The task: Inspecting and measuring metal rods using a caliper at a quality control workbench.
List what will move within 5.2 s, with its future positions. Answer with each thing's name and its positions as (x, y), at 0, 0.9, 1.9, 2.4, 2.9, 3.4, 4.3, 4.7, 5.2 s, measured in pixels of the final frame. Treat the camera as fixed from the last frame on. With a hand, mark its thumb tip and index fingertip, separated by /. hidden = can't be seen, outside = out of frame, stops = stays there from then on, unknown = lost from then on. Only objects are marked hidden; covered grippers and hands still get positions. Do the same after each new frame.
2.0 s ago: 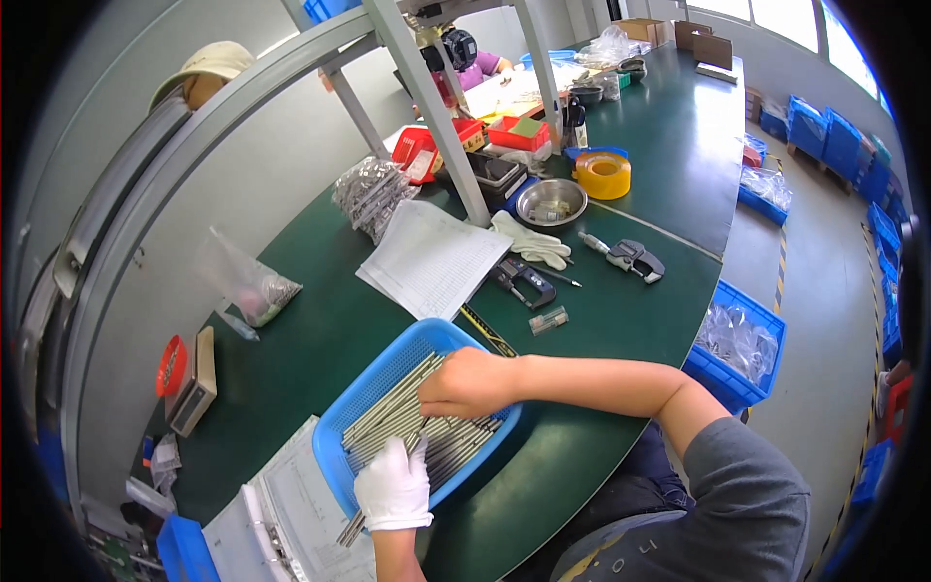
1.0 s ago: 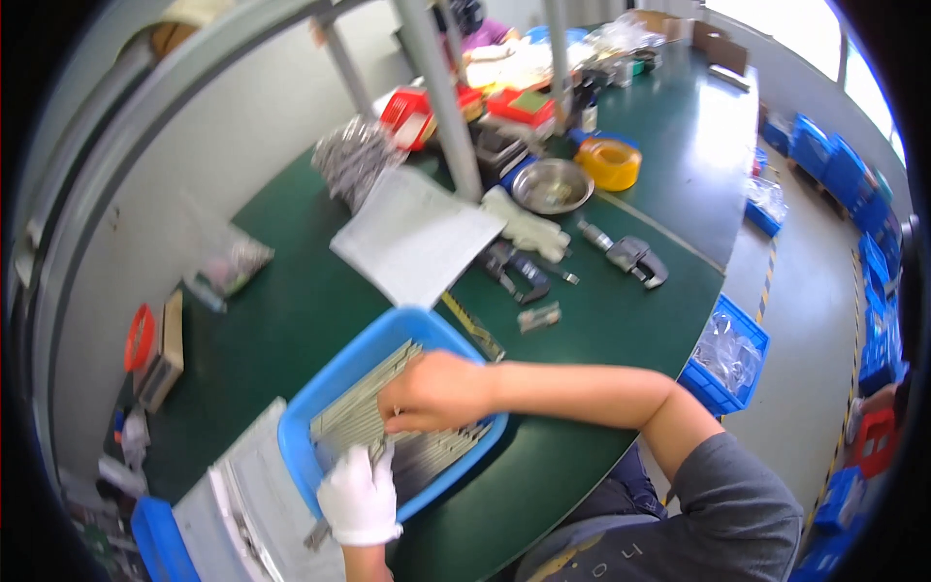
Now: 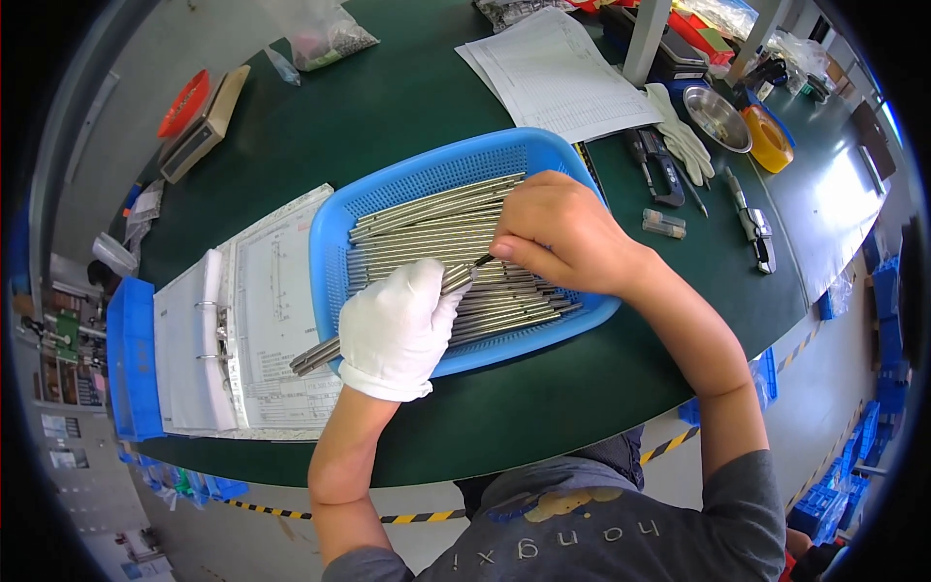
bundle of metal rods: (383, 319) (383, 320) (388, 315) (376, 319) (368, 325) (401, 295) (381, 321) stops
small black plug gauge: (486, 259) (485, 265) (485, 269) (475, 265) (456, 269) (462, 260) (484, 274) (499, 262) (487, 270)
left hand: (454, 290)/(433, 285) (456, 292)/(433, 287) (461, 288)/(431, 293) (443, 290)/(420, 291) (425, 289)/(403, 291) (443, 280)/(411, 283) (456, 293)/(435, 288) stops
right hand: (496, 265)/(513, 247) (493, 273)/(506, 249) (487, 272)/(504, 256) (476, 288)/(474, 262) (455, 291)/(455, 263) (460, 285)/(460, 259) (490, 280)/(487, 259) (495, 282)/(493, 253) (494, 279)/(496, 258)

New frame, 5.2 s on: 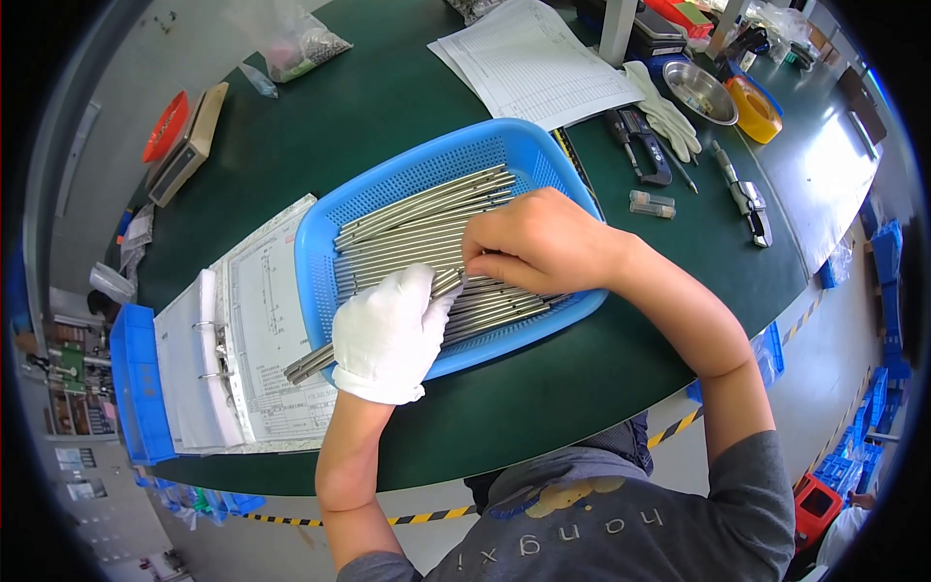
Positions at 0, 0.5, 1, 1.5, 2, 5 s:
bundle of metal rods: (374, 326) (373, 325) (372, 327) (368, 326) (386, 320) (391, 315)
small black plug gauge: (471, 268) (479, 256) (486, 266) (464, 273) (504, 254) hidden
left hand: (446, 295)/(422, 292) (444, 294)/(421, 288) (442, 294)/(420, 290) (441, 294)/(418, 293) (468, 284)/(438, 290) (478, 274)/(447, 285)
right hand: (479, 276)/(480, 255) (477, 276)/(478, 254) (483, 281)/(480, 264) (473, 279)/(481, 262) (495, 273)/(506, 259) unknown

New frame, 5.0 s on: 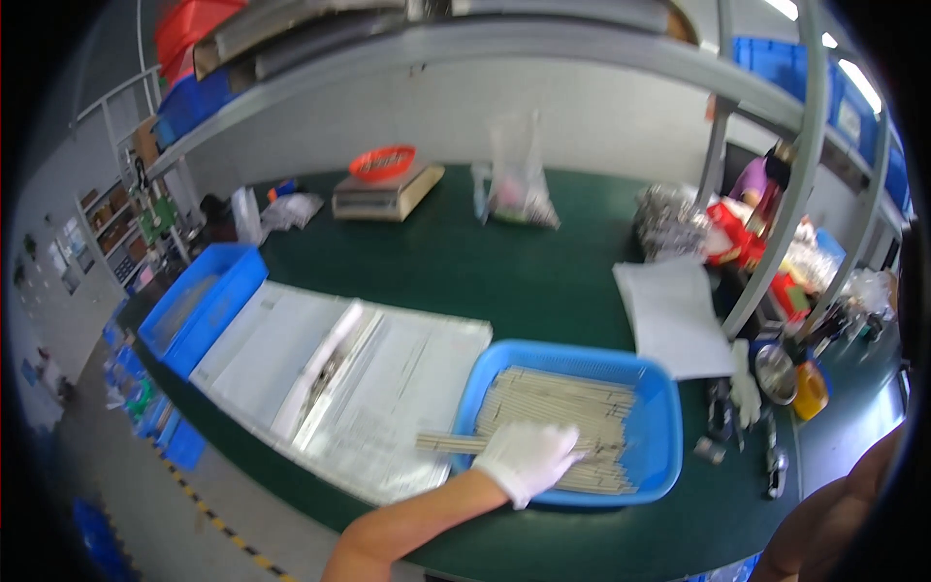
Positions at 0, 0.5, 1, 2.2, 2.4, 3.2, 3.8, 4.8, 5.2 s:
small black plug gauge: hidden hidden hidden (609, 441) (598, 447) (602, 445) (593, 449) stops
left hand: (584, 453)/(555, 450) (557, 450)/(540, 436) (571, 458)/(540, 456) (577, 453)/(555, 448) (571, 456)/(549, 450) (565, 456)/(544, 450) (562, 458)/(541, 452) (562, 458)/(540, 452) (569, 456)/(542, 452)

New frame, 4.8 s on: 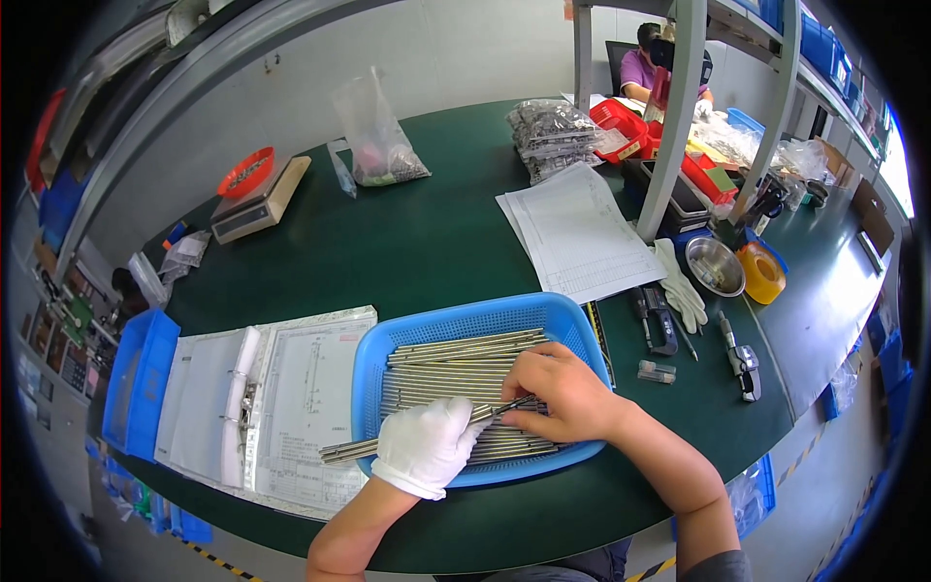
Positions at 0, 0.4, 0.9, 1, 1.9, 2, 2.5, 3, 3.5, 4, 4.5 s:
small black plug gauge: (514, 404) (507, 407) (497, 407) (494, 410) (503, 405) (491, 413) (496, 408) stops

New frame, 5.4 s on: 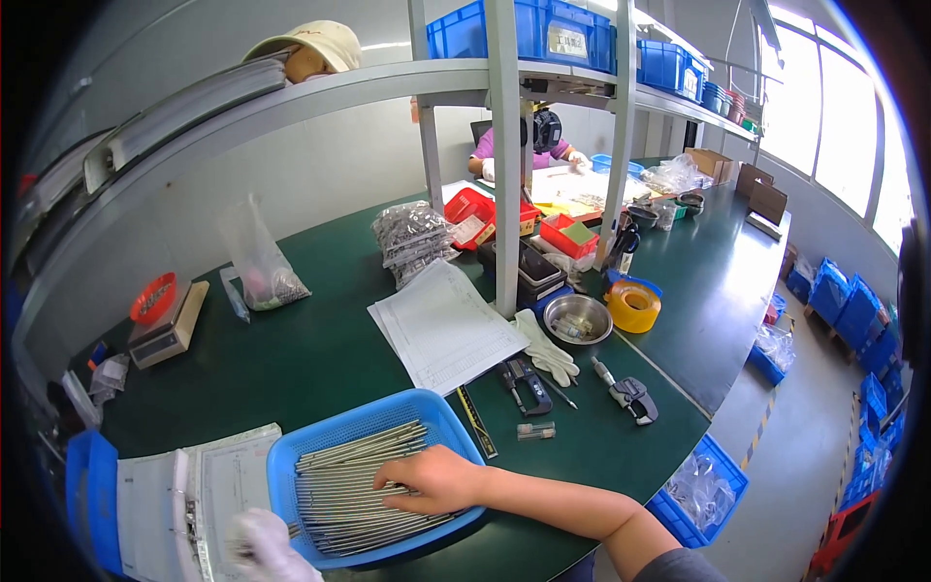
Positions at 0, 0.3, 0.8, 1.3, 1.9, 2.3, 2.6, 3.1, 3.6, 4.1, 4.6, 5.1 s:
bundle of metal rods: (274, 541) (292, 505) (314, 516) (332, 537) (330, 532) (325, 525) (325, 527) stops
left hand: (225, 513)/(254, 540) (183, 474)/(217, 494) (214, 500)/(238, 508) (221, 514)/(232, 517) (379, 522)/(366, 517) (373, 507)/(357, 512) (376, 506)/(360, 511) (375, 510)/(362, 506) (374, 509)/(363, 503) (377, 510)/(362, 505) (380, 510)/(367, 507) (378, 518)/(367, 507)
right hand: (388, 504)/(379, 482) (389, 523)/(373, 493) (385, 526)/(391, 509) (385, 532)/(394, 518) (385, 519)/(391, 501) (398, 491)/(389, 480) (397, 491)/(389, 484) (399, 486)/(389, 480) (398, 491)/(389, 485) (404, 490)/(393, 482) (409, 482)/(403, 477) (405, 490)/(401, 485)

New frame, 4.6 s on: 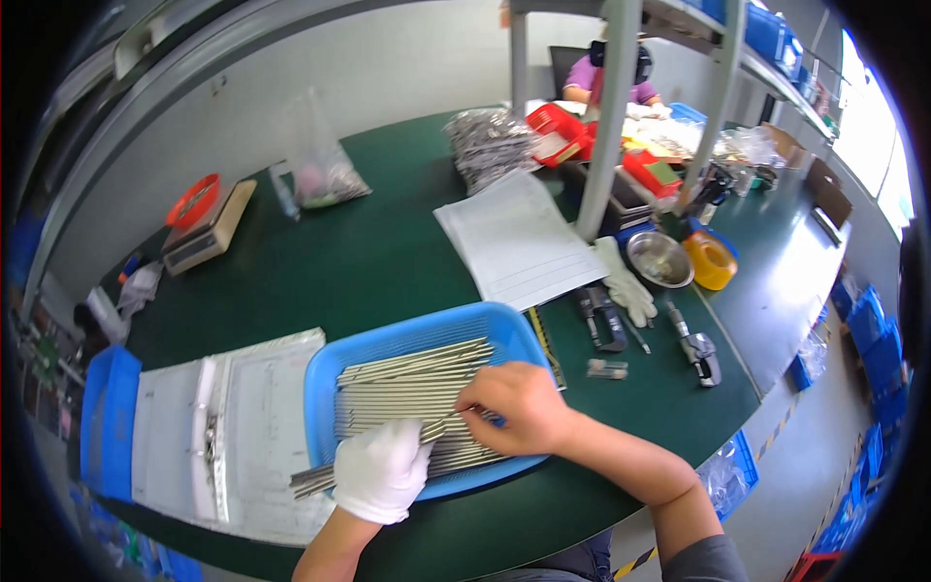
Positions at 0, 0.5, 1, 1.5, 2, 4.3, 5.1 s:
left hand: (426, 443)/(412, 438) (421, 452)/(412, 439) (423, 450)/(408, 448) (425, 452)/(410, 449) (428, 451)/(409, 449) (424, 449)/(399, 452) (423, 447)/(398, 454)

